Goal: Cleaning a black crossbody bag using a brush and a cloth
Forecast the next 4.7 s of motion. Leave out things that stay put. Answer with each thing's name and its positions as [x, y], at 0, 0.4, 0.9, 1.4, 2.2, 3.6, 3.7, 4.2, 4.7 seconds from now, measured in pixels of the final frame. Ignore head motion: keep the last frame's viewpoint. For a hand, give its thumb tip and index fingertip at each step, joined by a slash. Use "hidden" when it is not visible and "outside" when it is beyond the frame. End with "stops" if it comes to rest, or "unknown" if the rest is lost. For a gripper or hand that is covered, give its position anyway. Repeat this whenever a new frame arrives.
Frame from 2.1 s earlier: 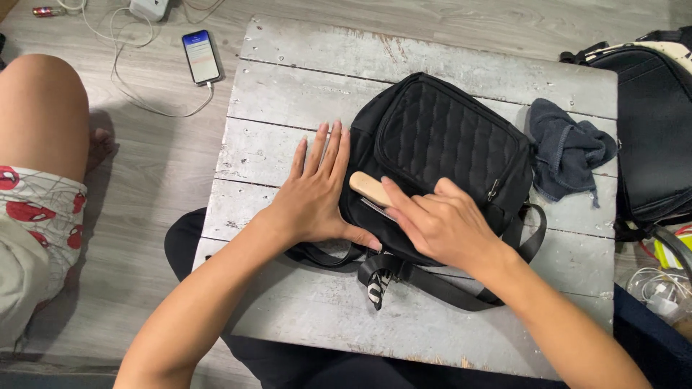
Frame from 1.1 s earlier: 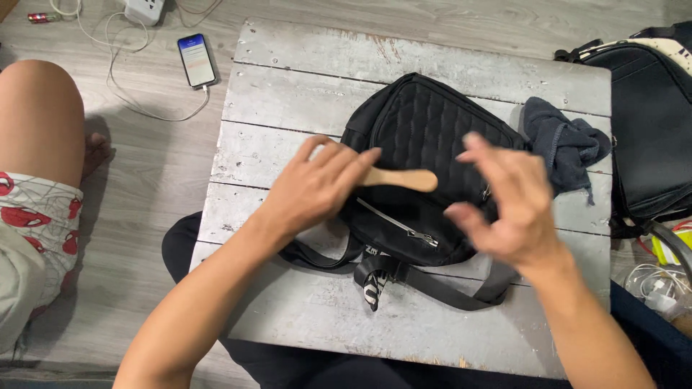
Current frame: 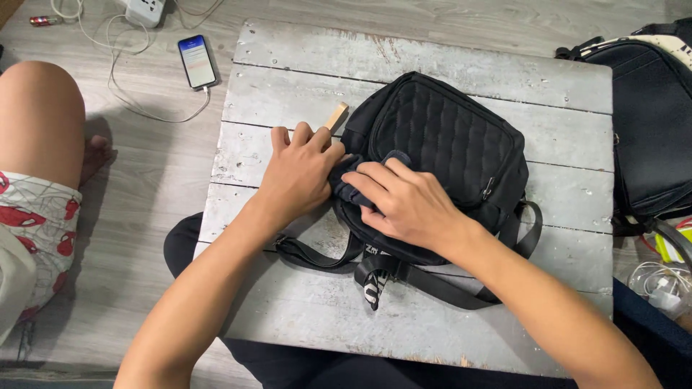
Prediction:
dark blue-gray cloth: [362, 182] [434, 216] [429, 214] [367, 189] [372, 196] [489, 242] [464, 240] [399, 212] [520, 212]
left hand: [330, 161]/[332, 161] [349, 155]/[334, 159] [353, 157]/[336, 158] [347, 156]/[337, 165] [350, 159]/[339, 167] [354, 164]/[341, 165] [353, 162]/[340, 165] stops
right hand: [361, 199]/[349, 176] [432, 234]/[426, 211] [430, 236]/[424, 209] [362, 198]/[361, 176] [369, 205]/[367, 185] [474, 240]/[490, 231] [449, 244]/[462, 235] [390, 224]/[402, 209] [516, 198]/[507, 168]

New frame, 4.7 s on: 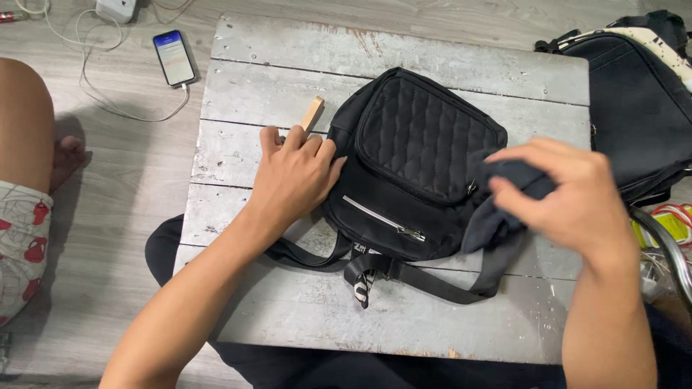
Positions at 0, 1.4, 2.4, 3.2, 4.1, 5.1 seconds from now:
black quilted crossbody bag: [416, 164] [416, 164] [397, 158] [393, 152] [383, 150] [389, 172]
wooden brush: [303, 128] [399, 215] [509, 145] [517, 148] [476, 155] [421, 178]
dark blue-gray cloth: [506, 201] [545, 135] stops
left hand: [342, 154]/[320, 155] [389, 213]/[391, 199] [332, 211]/[337, 207] [366, 227]/[352, 153] [359, 218]/[345, 146] [369, 232]/[360, 177]
right hand: [501, 187]/[491, 157] [416, 202]/[409, 197] [485, 150]/[509, 167] [498, 148]/[503, 177] [446, 184]/[473, 193] [427, 191]/[417, 161]

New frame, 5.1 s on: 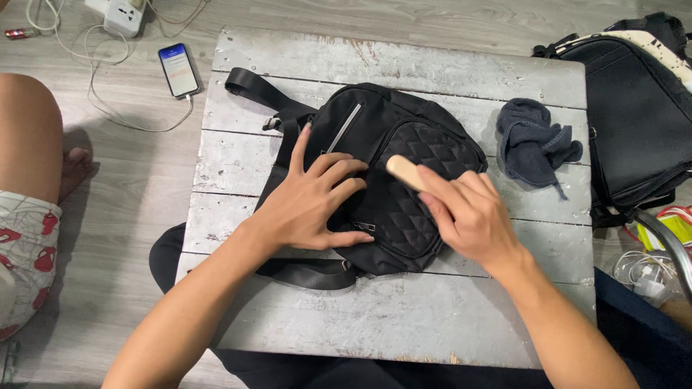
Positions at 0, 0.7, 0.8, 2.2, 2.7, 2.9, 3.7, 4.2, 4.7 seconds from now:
wooden brush: [421, 183] [410, 193] [389, 218] [438, 151] [392, 222] [430, 170] [411, 201] [438, 173] [454, 155]
left hand: [370, 235]/[361, 182] [356, 264]/[341, 253] [354, 211]/[346, 205] [344, 183]/[365, 158] [344, 180]/[361, 159] [346, 181]/[360, 160] [340, 180]/[351, 158] [336, 180]/[349, 157] [332, 178]/[345, 154]
right hand: [426, 195]/[417, 167] [420, 205]/[410, 178] [405, 221]/[390, 199] [443, 166]/[434, 138] [410, 218]/[395, 198] [440, 179]/[427, 154] [421, 206]/[410, 187] [446, 187]/[435, 162] [460, 171]/[453, 144]

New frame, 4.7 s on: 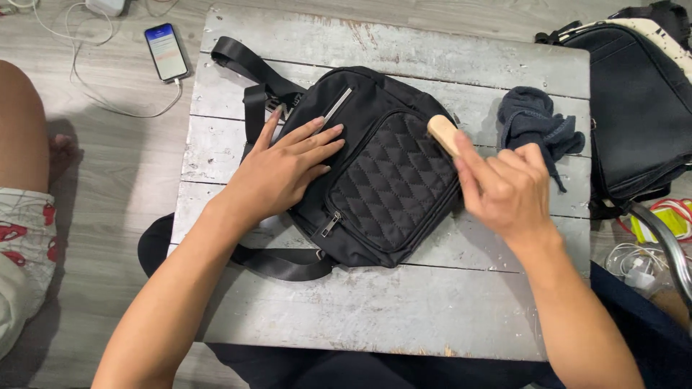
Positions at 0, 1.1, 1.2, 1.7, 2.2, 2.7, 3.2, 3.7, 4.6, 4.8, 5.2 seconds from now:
black quilted crossbody bag: [373, 165] [370, 162] [370, 163] [365, 160] [363, 158] [364, 158] [364, 158] [366, 158] [389, 176] [392, 181] [396, 186]
wooden brush: [454, 145] [379, 239] [418, 183] [439, 165] [457, 152] [459, 149] [453, 153] [419, 183] [387, 209] [419, 169] [411, 165]
left hand: [326, 167]/[340, 143] [322, 164]/[335, 140] [321, 165]/[334, 141] [315, 165]/[330, 139] [313, 159]/[329, 134] [314, 159]/[330, 132] [314, 159]/[332, 133] [316, 160]/[334, 133] [337, 180]/[363, 158] [340, 187]/[369, 163] [341, 189]/[365, 166]
right hand: [459, 161]/[453, 133] [392, 250]/[375, 227] [426, 193]/[415, 167] [446, 181]/[440, 153] [466, 166]/[457, 139] [467, 167]/[459, 139] [460, 170]/[454, 143] [427, 196]/[417, 169] [397, 222]/[381, 200] [430, 182]/[418, 160] [422, 179]/[412, 151]

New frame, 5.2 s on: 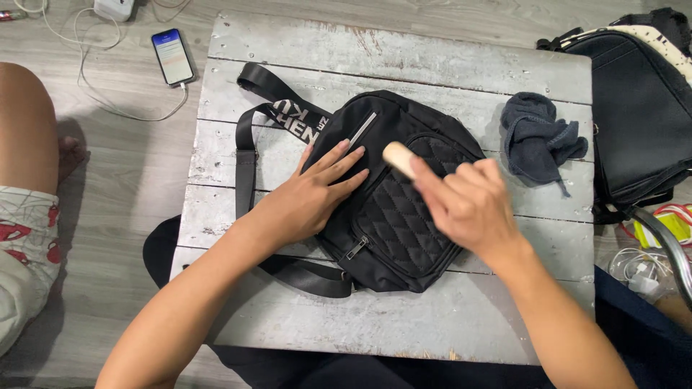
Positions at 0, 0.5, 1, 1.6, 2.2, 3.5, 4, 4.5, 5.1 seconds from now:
black quilted crossbody bag: [396, 190] [392, 191] [397, 190] [394, 204] [393, 189] [396, 142] [399, 137] [395, 144] [398, 138]
wooden brush: [411, 170] [428, 157] [406, 189] [467, 150] [467, 154] [378, 224] [390, 212] [401, 199] [404, 194]
left hand: [341, 194]/[365, 171] [343, 195]/[358, 159] [324, 154]/[313, 132] [331, 154]/[306, 139] [310, 146]/[310, 128] [358, 233]/[342, 127] [373, 237]/[341, 133] [340, 233]/[332, 140] [360, 231]/[351, 138]
right hand: [422, 183]/[411, 156] [439, 175]/[428, 148] [420, 205]/[407, 181] [472, 169]/[485, 136] [472, 175]/[481, 143] [390, 240]/[372, 217] [402, 228]/[386, 203] [411, 210]/[397, 191] [416, 208]/[402, 187]

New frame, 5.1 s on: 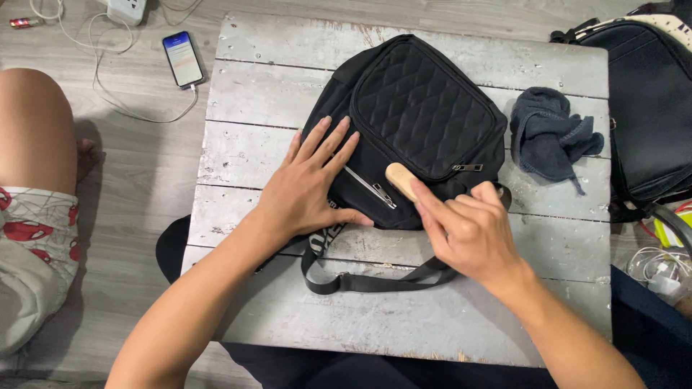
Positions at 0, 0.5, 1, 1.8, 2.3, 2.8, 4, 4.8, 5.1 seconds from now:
black quilted crossbody bag: [407, 133] [410, 133] [417, 132] [419, 135] [401, 135] [371, 139] [371, 137] [376, 141] [377, 140]
wooden brush: [413, 190] [412, 193] [390, 218] [406, 206] [438, 175] [423, 195] [438, 175] [438, 175] [418, 193]
left hand: [368, 228]/[358, 134] [395, 232]/[360, 142] [371, 232]/[371, 140] [374, 231]/[355, 144] [356, 231]/[335, 178] [368, 231]/[335, 198] [360, 173]/[344, 100] [377, 170]/[343, 111] [377, 172]/[346, 110]
right hand: [424, 205]/[411, 183] [428, 210]/[410, 184] [406, 232]/[387, 212] [419, 224]/[402, 198] [456, 189]/[441, 167] [437, 208]/[424, 186] [453, 187]/[442, 162] [447, 185]/[438, 157] [435, 203]/[418, 178]

